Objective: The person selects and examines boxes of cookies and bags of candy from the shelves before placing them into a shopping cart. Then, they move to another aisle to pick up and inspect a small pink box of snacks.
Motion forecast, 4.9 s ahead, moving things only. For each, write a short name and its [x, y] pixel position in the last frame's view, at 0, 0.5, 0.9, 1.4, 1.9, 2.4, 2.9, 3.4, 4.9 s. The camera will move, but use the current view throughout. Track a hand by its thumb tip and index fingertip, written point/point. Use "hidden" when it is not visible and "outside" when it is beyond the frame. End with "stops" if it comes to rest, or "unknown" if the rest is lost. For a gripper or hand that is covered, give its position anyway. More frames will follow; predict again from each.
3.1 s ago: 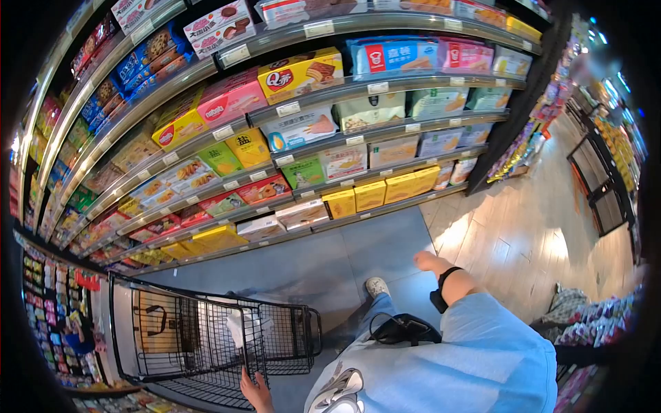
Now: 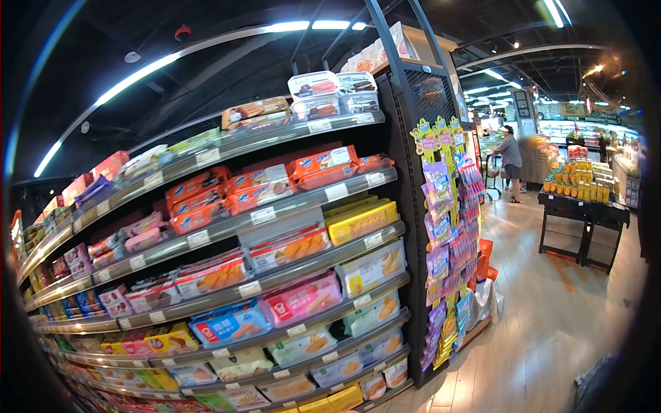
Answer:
white Franzzi chocolate cookie tub: [313, 86] [313, 86] [313, 86] [313, 86] [314, 86] [317, 71] [353, 100] [399, 141] [422, 153]

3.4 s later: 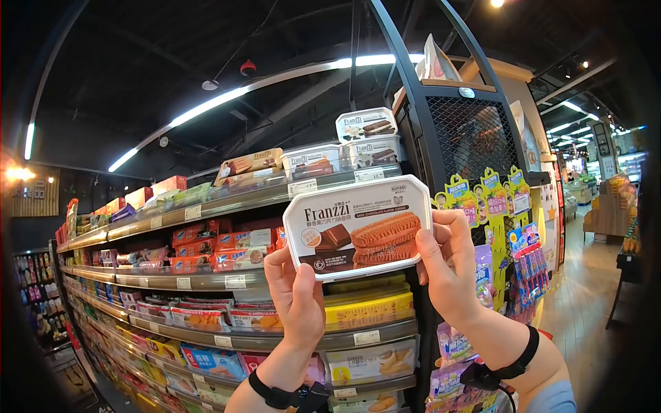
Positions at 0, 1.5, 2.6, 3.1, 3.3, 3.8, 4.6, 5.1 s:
white Franzzi chocolate cookie tub: [358, 228] [371, 265] [398, 293] [392, 289] [392, 290] [393, 289] [397, 289] [392, 293]
left hand: [304, 266]/[291, 246] [279, 301]/[302, 276] [357, 307]/[339, 270] [352, 317]/[330, 284] [360, 318]/[330, 283] [360, 318]/[333, 283] [365, 318]/[340, 286] [355, 318]/[337, 290]
right hand: [422, 233]/[424, 221] [444, 299]/[448, 251] [459, 267]/[414, 307] [462, 280]/[425, 306] [462, 279]/[427, 307] [460, 276]/[434, 300] [464, 273]/[438, 298] [459, 278]/[433, 303]

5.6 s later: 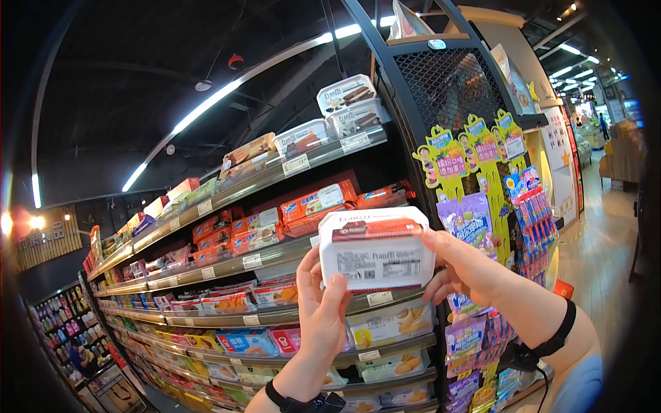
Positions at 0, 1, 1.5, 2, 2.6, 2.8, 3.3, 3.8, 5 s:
white Franzzi chocolate cookie tub: [376, 249] [359, 259] [342, 261] [353, 265] [371, 291] [373, 296] [356, 295] [305, 240] [299, 242]
white Franzzi vanilla dark cookie tub: [346, 94] [346, 94] [346, 94] [346, 94] [346, 94] [346, 94] [346, 94] [346, 94] [296, 79]
left hand: [340, 276]/[320, 249] [313, 281]/[314, 260] [307, 285]/[300, 258] [319, 291]/[312, 263] [332, 312]/[322, 274] [329, 306]/[322, 275] [320, 300]/[322, 278] [273, 246]/[282, 238] [270, 244]/[275, 229]
right hand: [425, 231]/[416, 254] [391, 297]/[402, 234] [376, 292]/[379, 241] [385, 302]/[399, 228] [406, 330]/[415, 246] [410, 335]/[417, 251] [394, 325]/[387, 244] [353, 129]/[353, 115] [309, 64]/[311, 61]

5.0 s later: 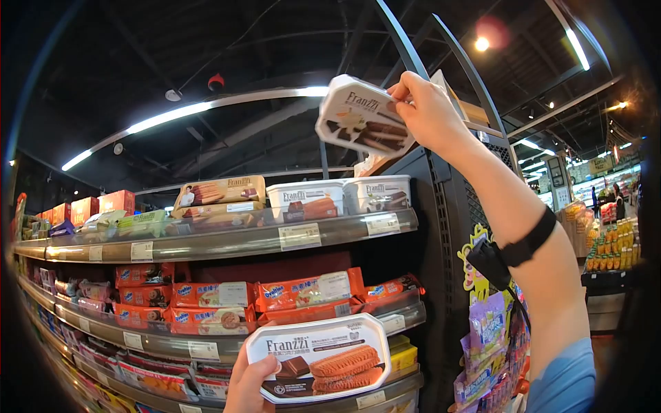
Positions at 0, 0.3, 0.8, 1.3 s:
white Franzzi chocolate cookie tub: [317, 358] [385, 408] outside outside
white Franzzi vanilla dark cookie tub: [366, 117] [391, 315] [436, 402] outside
left hand: [271, 359]/[267, 329] outside/[322, 371] outside outside
right hand: [399, 106]/[403, 104] [412, 280]/[418, 272] [452, 381]/[455, 370] [473, 412]/[478, 401]

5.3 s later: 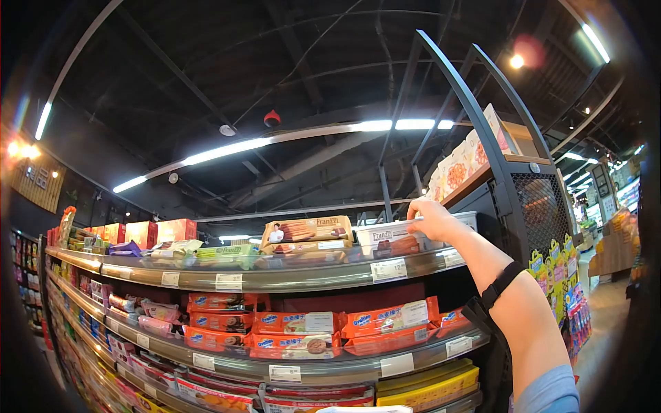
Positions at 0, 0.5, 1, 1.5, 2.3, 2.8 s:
white Franzzi chocolate cookie tub: hidden hidden [457, 289] [496, 349] [529, 365] [531, 367]

